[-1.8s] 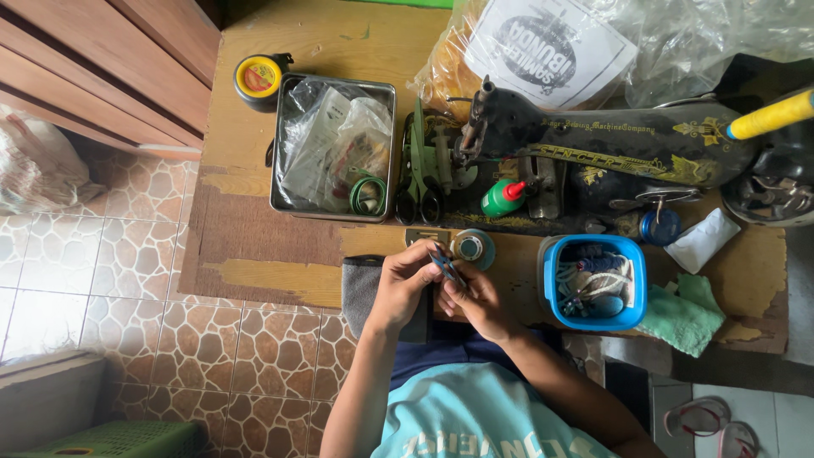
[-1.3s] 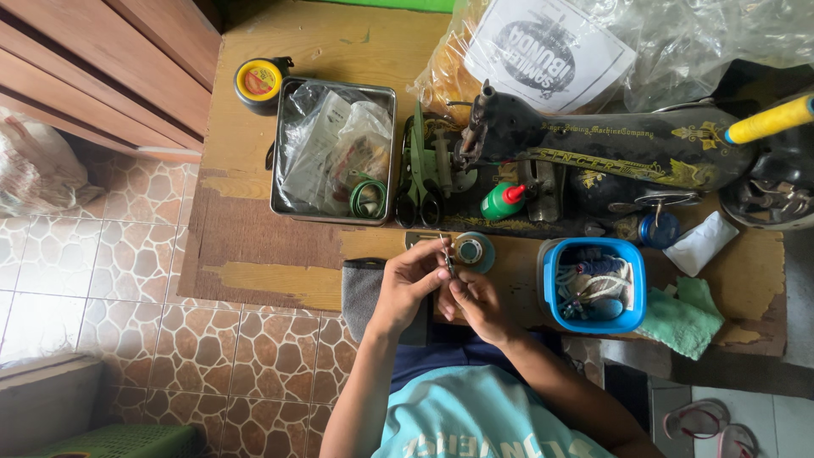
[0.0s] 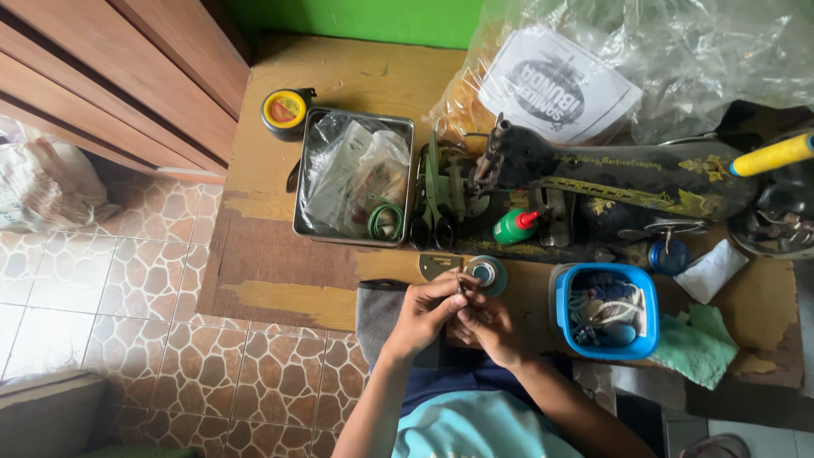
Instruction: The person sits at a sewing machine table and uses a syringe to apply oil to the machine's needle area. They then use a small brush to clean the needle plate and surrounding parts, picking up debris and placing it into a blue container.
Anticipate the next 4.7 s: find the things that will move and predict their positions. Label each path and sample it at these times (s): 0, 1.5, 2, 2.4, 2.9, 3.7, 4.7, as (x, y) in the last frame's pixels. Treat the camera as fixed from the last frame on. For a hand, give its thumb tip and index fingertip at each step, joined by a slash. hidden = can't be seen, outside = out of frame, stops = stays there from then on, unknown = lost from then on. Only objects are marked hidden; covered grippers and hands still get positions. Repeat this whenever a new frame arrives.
small metal thread snips: (460, 288) (461, 300) (462, 300) (468, 299) (462, 306) (455, 302) (453, 299)
left hand: (465, 299)/(474, 296) (457, 292)/(460, 288) (457, 297)/(454, 287) (457, 298)/(459, 273) (453, 302)/(453, 280) (448, 301)/(451, 283) (445, 297)/(448, 283)
right hand: (460, 310)/(451, 305) (478, 301)/(450, 312) (479, 302)/(463, 309) (482, 298)/(472, 302) (472, 312)/(456, 303) (459, 320)/(450, 294) (452, 316)/(445, 291)

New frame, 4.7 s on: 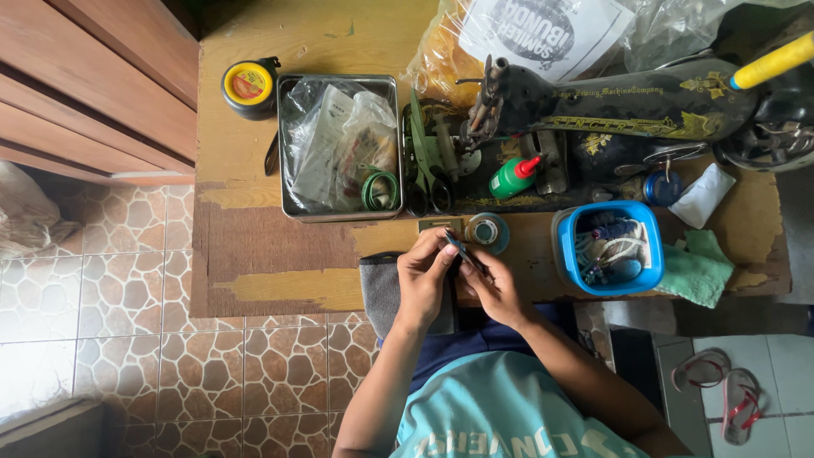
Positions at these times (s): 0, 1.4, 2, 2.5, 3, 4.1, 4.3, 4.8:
small metal thread snips: (463, 251) (448, 258) (449, 249) (443, 253) (453, 249) (529, 237) (522, 243) (513, 251)
left hand: (455, 249)/(455, 236) (423, 238)/(427, 223) (421, 241)/(427, 220) (417, 242)/(419, 220) (426, 237)/(437, 227) (481, 190)/(476, 180) (488, 173)/(476, 159) (473, 170)/(467, 153)
right hand: (464, 268)/(452, 245) (454, 290)/(449, 275) (460, 278)/(454, 261) (455, 283)/(453, 282) (456, 277)/(444, 261) (529, 246)/(511, 255) (525, 253)/(505, 265) (520, 261)/(502, 276)

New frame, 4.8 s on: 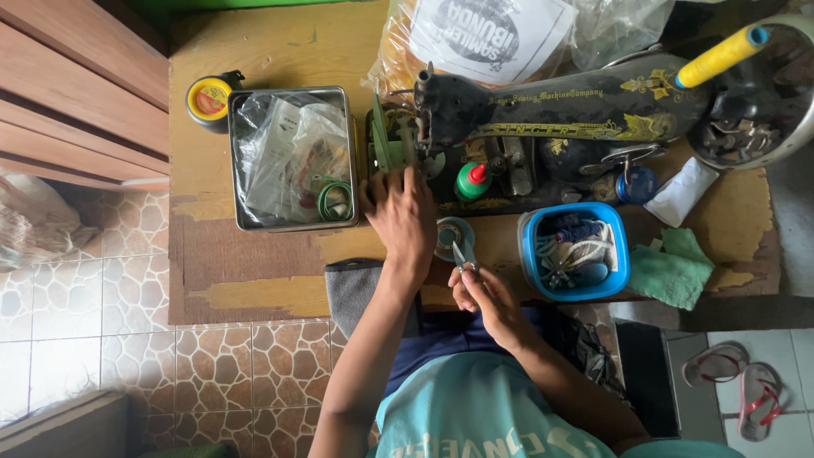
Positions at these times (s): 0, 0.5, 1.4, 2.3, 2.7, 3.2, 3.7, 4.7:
small metal thread snips: (463, 261) (458, 262) (397, 283) (385, 277) stops
clear plastic syringe: (408, 148) (404, 157) (407, 235) (392, 255) (386, 263) stops
left hand: (420, 180)/(412, 163) (409, 195)/(404, 180) (365, 271)/(354, 246) (365, 268)/(367, 241) (367, 277)/(380, 261) (371, 286)/(377, 266) (363, 288)/(375, 273) (383, 276)/(376, 256)
right hand: (467, 271)/(453, 286) (465, 273)/(453, 277) (405, 288)/(410, 268) (407, 278)/(404, 261) (395, 297)/(395, 293) (399, 302)/(395, 296) (405, 301)/(395, 302) (395, 292)/(390, 278)

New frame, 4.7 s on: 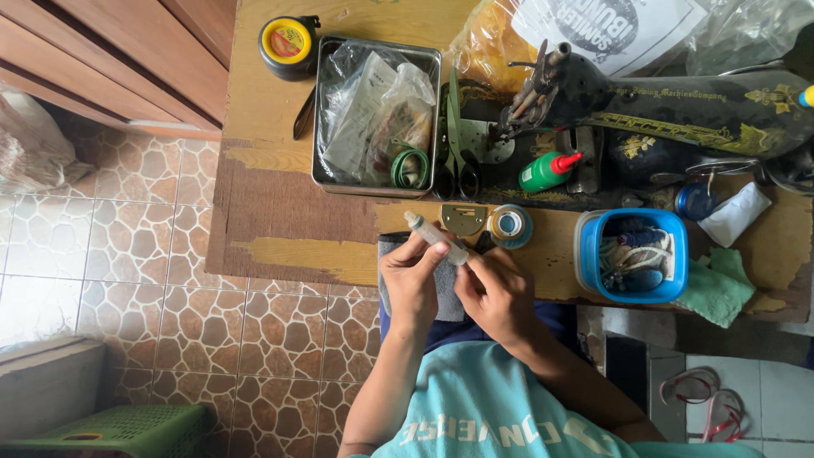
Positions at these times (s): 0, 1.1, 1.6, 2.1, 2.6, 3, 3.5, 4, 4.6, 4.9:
clear plastic syringe: (436, 238) (429, 242) (418, 234) (430, 231) (471, 228) (464, 226) (473, 230) (475, 230) (449, 223) (429, 226)
left hand: (446, 247)/(439, 225) (424, 241)/(427, 225) (416, 244)/(419, 207) (432, 239)/(441, 220) (473, 245)/(483, 224) (463, 233)/(476, 218) (472, 235)/(487, 218) (471, 237)/(486, 220) (441, 230)/(458, 219) (424, 231)/(440, 216)
right hand: (461, 265)/(461, 249) (457, 275)/(453, 275) (472, 279)/(468, 288) (468, 274)/(464, 278) (487, 269)/(474, 258) (476, 275)/(471, 261) (477, 278)/(490, 241) (480, 275)/(490, 260) (455, 267)/(458, 261) (445, 265)/(448, 271)

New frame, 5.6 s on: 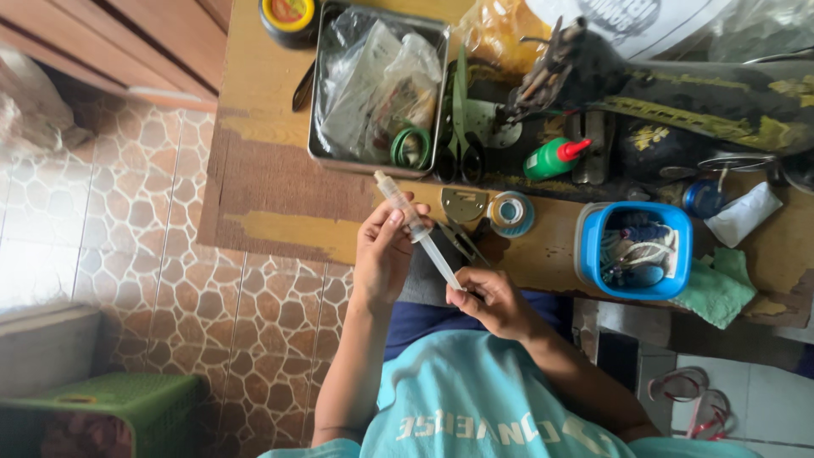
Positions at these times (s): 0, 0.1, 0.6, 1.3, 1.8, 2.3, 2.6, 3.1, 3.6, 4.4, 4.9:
left hand: (398, 212)/(410, 194) (398, 213)/(412, 197) (391, 215)/(408, 196) (397, 215)/(416, 202) (396, 214)/(423, 199) (402, 215)/(417, 198) (400, 214)/(420, 202) (410, 219)/(429, 209) (408, 216)/(427, 206) (414, 221)/(430, 207) (412, 225)/(424, 205)
right hand: (454, 299)/(453, 301) (451, 296)/(454, 294) (434, 312)/(428, 234) (433, 314)/(427, 230) (434, 319)/(423, 228) (421, 319)/(418, 240) (418, 318)/(412, 241) (418, 300)/(419, 245) (417, 298)/(419, 245) (421, 265)/(431, 247) (443, 266)/(448, 227)

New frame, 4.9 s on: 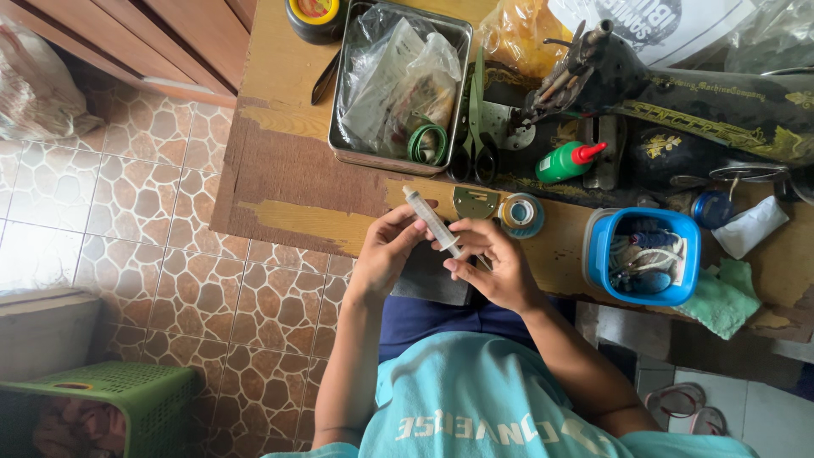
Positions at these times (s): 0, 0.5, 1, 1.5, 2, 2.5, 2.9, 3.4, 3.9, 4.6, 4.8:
clear plastic syringe: (431, 221) (463, 217) (488, 202) (505, 180) (490, 194) (475, 214) (463, 219) (457, 220) (469, 217) (474, 207) (474, 206)
left hand: (421, 224)/(433, 206) (462, 231)/(467, 206) (488, 211)/(492, 186) (505, 186)/(512, 162) (478, 182)/(493, 165) (464, 225)/(472, 205) (471, 311)/(454, 221) (462, 312)/(449, 228) (465, 298)/(461, 231) (468, 261)/(465, 231) (467, 255)/(463, 234)
right hand: (450, 267)/(457, 228) (466, 253)/(479, 229) (495, 244)/(505, 217) (511, 252)/(518, 238) (500, 280)/(519, 222) (474, 314)/(485, 221) (472, 322)/(472, 223) (469, 325)/(467, 226) (480, 299)/(480, 227) (481, 255)/(484, 231) (480, 250)/(485, 236)

